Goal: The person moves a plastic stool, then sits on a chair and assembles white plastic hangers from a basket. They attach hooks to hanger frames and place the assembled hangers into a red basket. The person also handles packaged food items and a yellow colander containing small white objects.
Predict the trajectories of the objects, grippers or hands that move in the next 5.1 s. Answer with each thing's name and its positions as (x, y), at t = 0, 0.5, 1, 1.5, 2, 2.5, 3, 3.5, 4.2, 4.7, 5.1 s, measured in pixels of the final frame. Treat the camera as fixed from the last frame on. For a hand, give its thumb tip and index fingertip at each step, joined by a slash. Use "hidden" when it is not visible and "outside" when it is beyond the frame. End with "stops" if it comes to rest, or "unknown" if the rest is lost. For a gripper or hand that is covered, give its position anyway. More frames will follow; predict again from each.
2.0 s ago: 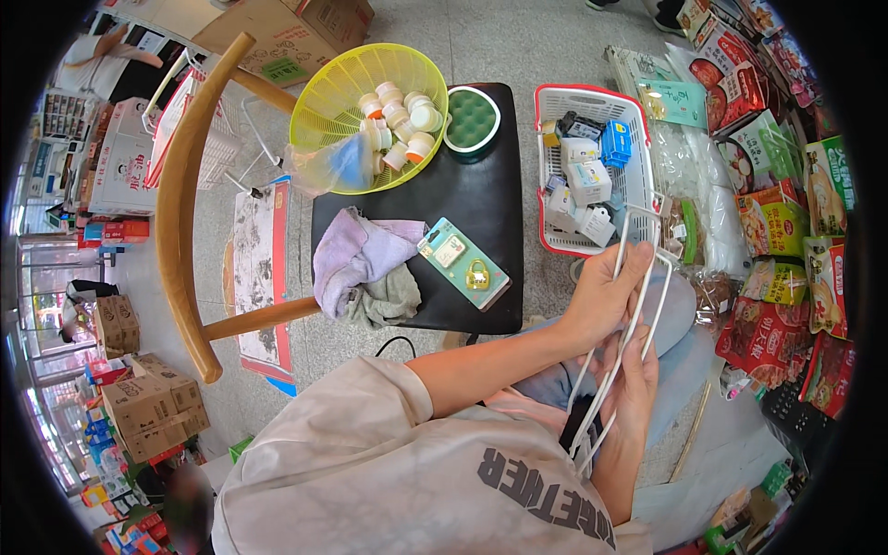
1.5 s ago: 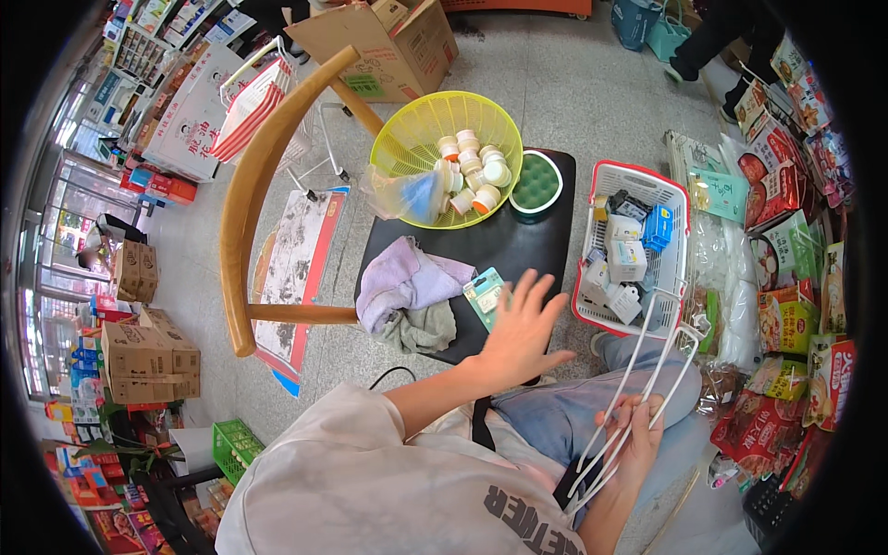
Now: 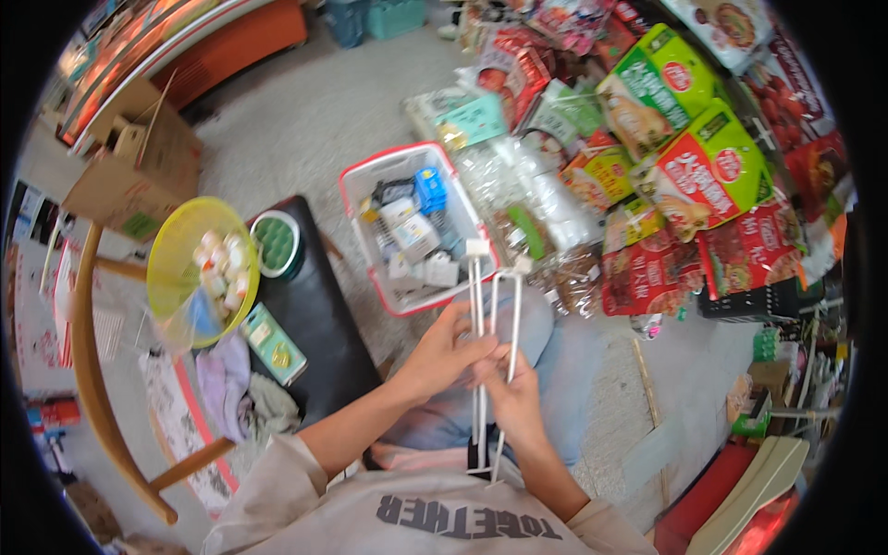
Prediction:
white metal display hook: (479, 354) (450, 334) (387, 317) (369, 316) stops
white metal display hook: (502, 368) (515, 353) (477, 100) (459, 183) (451, 152) (438, 121) (449, 207) (460, 222) (434, 104) (414, 175) (459, 148)
left hand: (492, 339)/(480, 306) (457, 307)/(450, 291) (387, 290)/(383, 281) (365, 297)/(369, 281) (355, 292)/(374, 277) stops
right hand: (477, 362)/(478, 359) (508, 340)/(493, 344) (482, 31)/(437, 48) (461, 139)/(429, 156) (463, 101)/(419, 116) (441, 68)/(403, 90) (443, 194)/(420, 216) (463, 196)/(434, 223) (434, 76)/(396, 116) (410, 158)/(392, 197) (460, 113)/(428, 154)

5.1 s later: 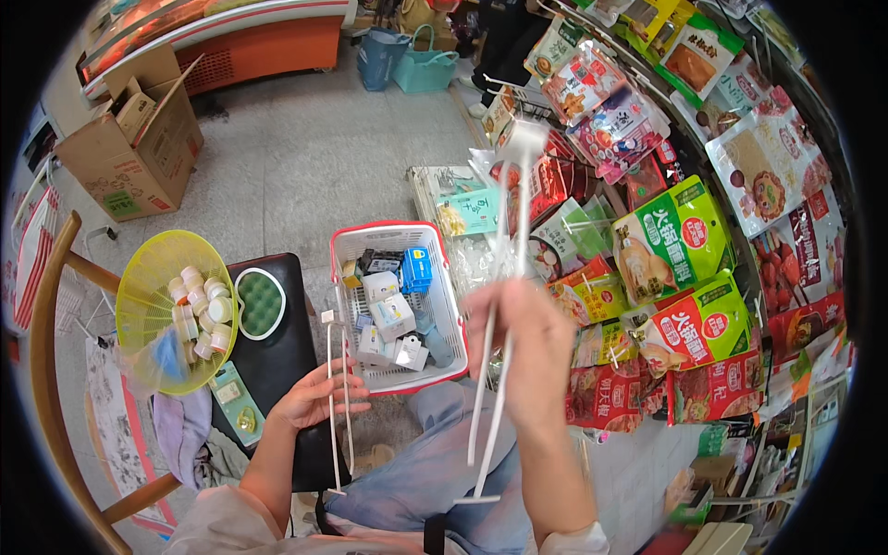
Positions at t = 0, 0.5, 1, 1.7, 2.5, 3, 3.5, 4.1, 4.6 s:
white metal display hook: (339, 400) (333, 397) (329, 396) (378, 418) (444, 447) (467, 406) (453, 373) (434, 348) (423, 350)
white metal display hook: (504, 312) (518, 356) (636, 388) (519, 407) (463, 426) (493, 401) (482, 382) (457, 355) (445, 355)
left hand: (332, 381)/(354, 362) (328, 378)/(349, 360) (328, 378)/(347, 359) (377, 398)/(401, 386) (450, 422)/(463, 412) (476, 373)/(485, 375) (475, 347)/(479, 364) (461, 335)/(466, 338) (452, 333)/(460, 335)
right hand: (517, 280)/(468, 304) (525, 334)/(486, 349) (665, 352)/(632, 358) (527, 377)/(507, 387) (461, 408)/(461, 414) (489, 390)/(487, 398) (479, 369)/(484, 374) (450, 340)/(460, 353) (441, 336)/(449, 353)

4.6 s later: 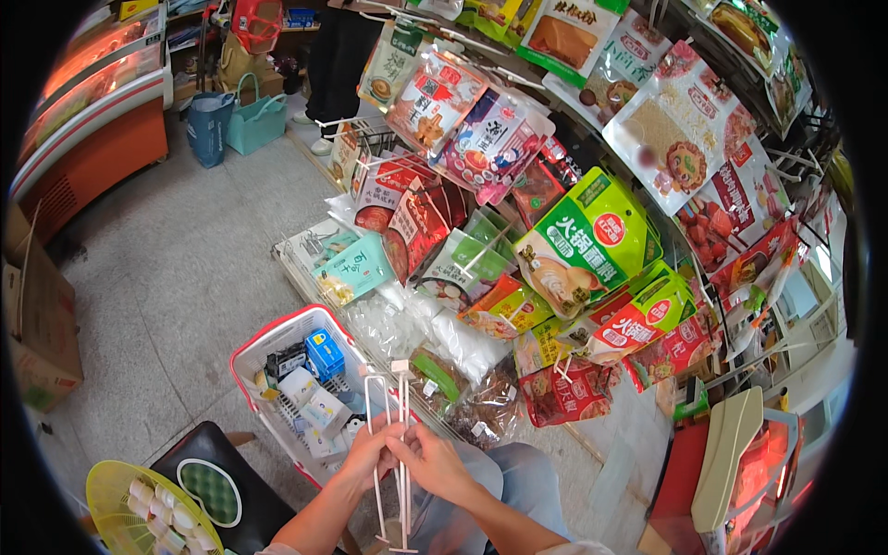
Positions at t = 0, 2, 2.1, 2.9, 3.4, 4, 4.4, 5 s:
white metal display hook: (379, 451) (355, 436) stops
white metal display hook: (404, 452) (379, 438) (380, 439) (377, 441) (377, 440) (372, 442) stops
green hot pot sauce packets: (587, 243) (584, 244) (585, 245) (591, 229) stops
lime and red hot pot sauce packets: (640, 318) (640, 318) (640, 318) (640, 318) (640, 318) (640, 318) (635, 304) (632, 291)
left hand: (396, 425)/(403, 418) (371, 411)/(379, 402) (371, 412)/(379, 402) (371, 411)/(378, 402) (369, 410)/(377, 402) (367, 409)/(375, 402) stops
right hand: (390, 441)/(405, 445) (565, 252)/(590, 207) (566, 254)/(590, 209) (584, 235)/(592, 195) (586, 237)/(586, 200) (578, 322)/(595, 275) (590, 340)/(619, 281) (594, 315)/(627, 256)

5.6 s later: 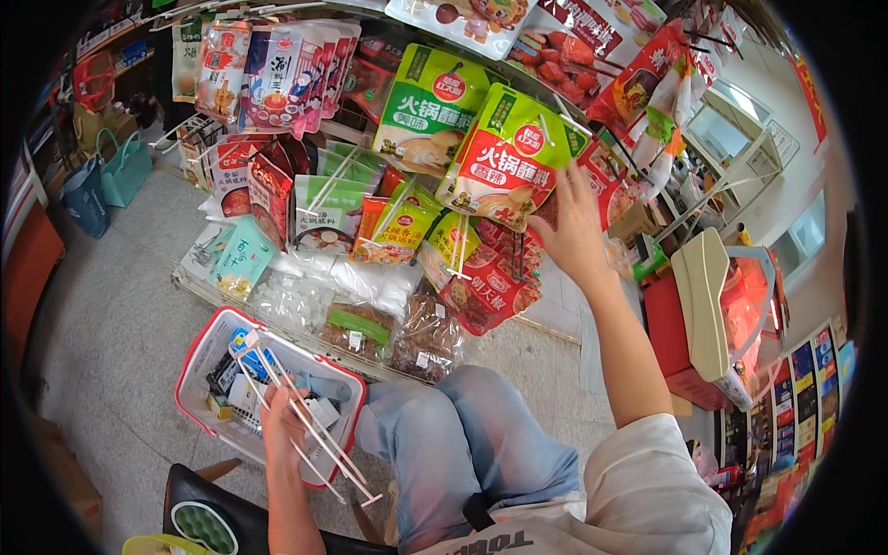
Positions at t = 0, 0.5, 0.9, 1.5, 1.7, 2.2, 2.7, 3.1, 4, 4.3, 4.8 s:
white metal display hook: (287, 418) (290, 418) (290, 418) (317, 436) (298, 436) (292, 438) (269, 439) (284, 432) (315, 449) (316, 449) (324, 449)
white metal display hook: (304, 418) (305, 419) (306, 419) (345, 431) (332, 428) (324, 431) (349, 427) (377, 435) (394, 452) (405, 462) (419, 462)
red goji berry packets: (602, 180) (575, 201) stops
left hand: (278, 386)/(284, 377) (282, 388)/(288, 378) (284, 388)/(290, 378) (332, 413)/(337, 395) (317, 410)/(319, 394) (326, 422)/(312, 399) (239, 395)/(273, 381) (242, 394)/(293, 380) (273, 386)/(308, 385) (279, 385)/(315, 385) (296, 387)/(330, 390)
right hand: (532, 219)/(560, 167) (558, 203)/(579, 158) (556, 188)/(572, 148) (386, 457)/(372, 390) (347, 482)/(338, 401) (336, 473)/(323, 437) (357, 455)/(344, 416) (383, 419)/(354, 422) (388, 429)/(366, 439) (395, 435)/(380, 450) (405, 438)/(394, 451)

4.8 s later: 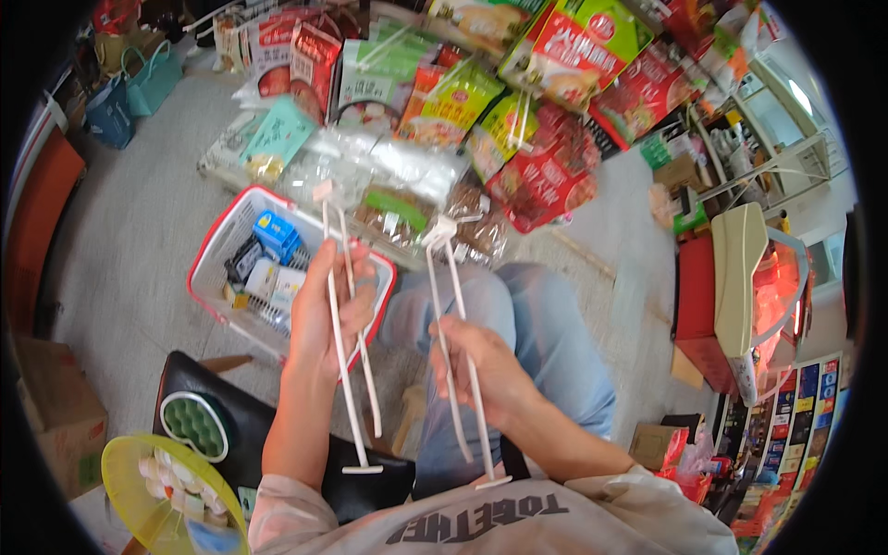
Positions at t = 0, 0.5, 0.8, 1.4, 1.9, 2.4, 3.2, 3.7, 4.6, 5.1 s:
white metal display hook: (347, 323) (335, 308) (333, 314) (334, 313) (309, 309) (292, 302) (276, 294) stops
white metal display hook: (457, 350) (474, 313) (478, 295) (481, 271) (470, 158) (422, 81) (426, 66) (451, 64) stops
left hand: (324, 244)/(364, 251) (313, 254)/(349, 254) (314, 255)/(354, 260) (314, 252)/(353, 251) (284, 247)/(325, 239) (268, 243)/(308, 237) (255, 250)/(287, 237) stops
right hand: (446, 316)/(428, 334) (458, 297)/(447, 313) (457, 288)/(447, 303) (468, 244)/(455, 255) (471, 128)/(448, 151) (423, 60)/(417, 78) (437, 49)/(437, 55) (445, 51)/(445, 57) (451, 57)/(447, 64) (442, 63)/(437, 72)

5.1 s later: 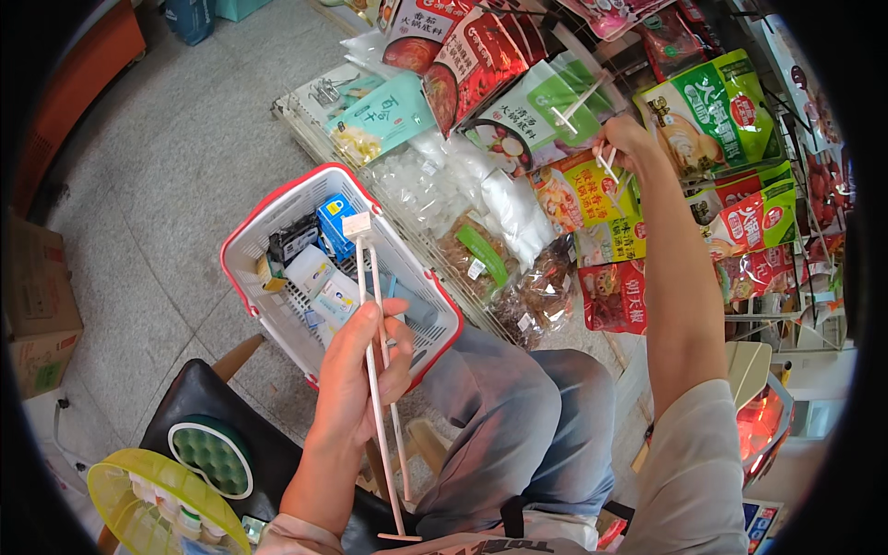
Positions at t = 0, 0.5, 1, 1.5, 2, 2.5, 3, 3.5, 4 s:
white metal display hook: (376, 372) (377, 370) (381, 371) (367, 362) (362, 354) (398, 342) (583, 84) (554, 60) (555, 55)
left hand: (360, 306)/(404, 305) (365, 305)/(403, 306) (368, 306)/(405, 307) (356, 296)/(386, 295) (348, 293)/(376, 294) (332, 291)/(369, 269) (348, 299)/(370, 280) (349, 310)/(367, 293) (353, 313)/(369, 294)
right hand: (601, 132)/(593, 139) (596, 133)/(591, 138) (593, 131)/(589, 134) (590, 133)/(596, 134) (441, 329)/(458, 259) (396, 369)/(412, 273) (577, 56)/(567, 60) (548, 45)/(543, 47) (547, 48)/(536, 47)

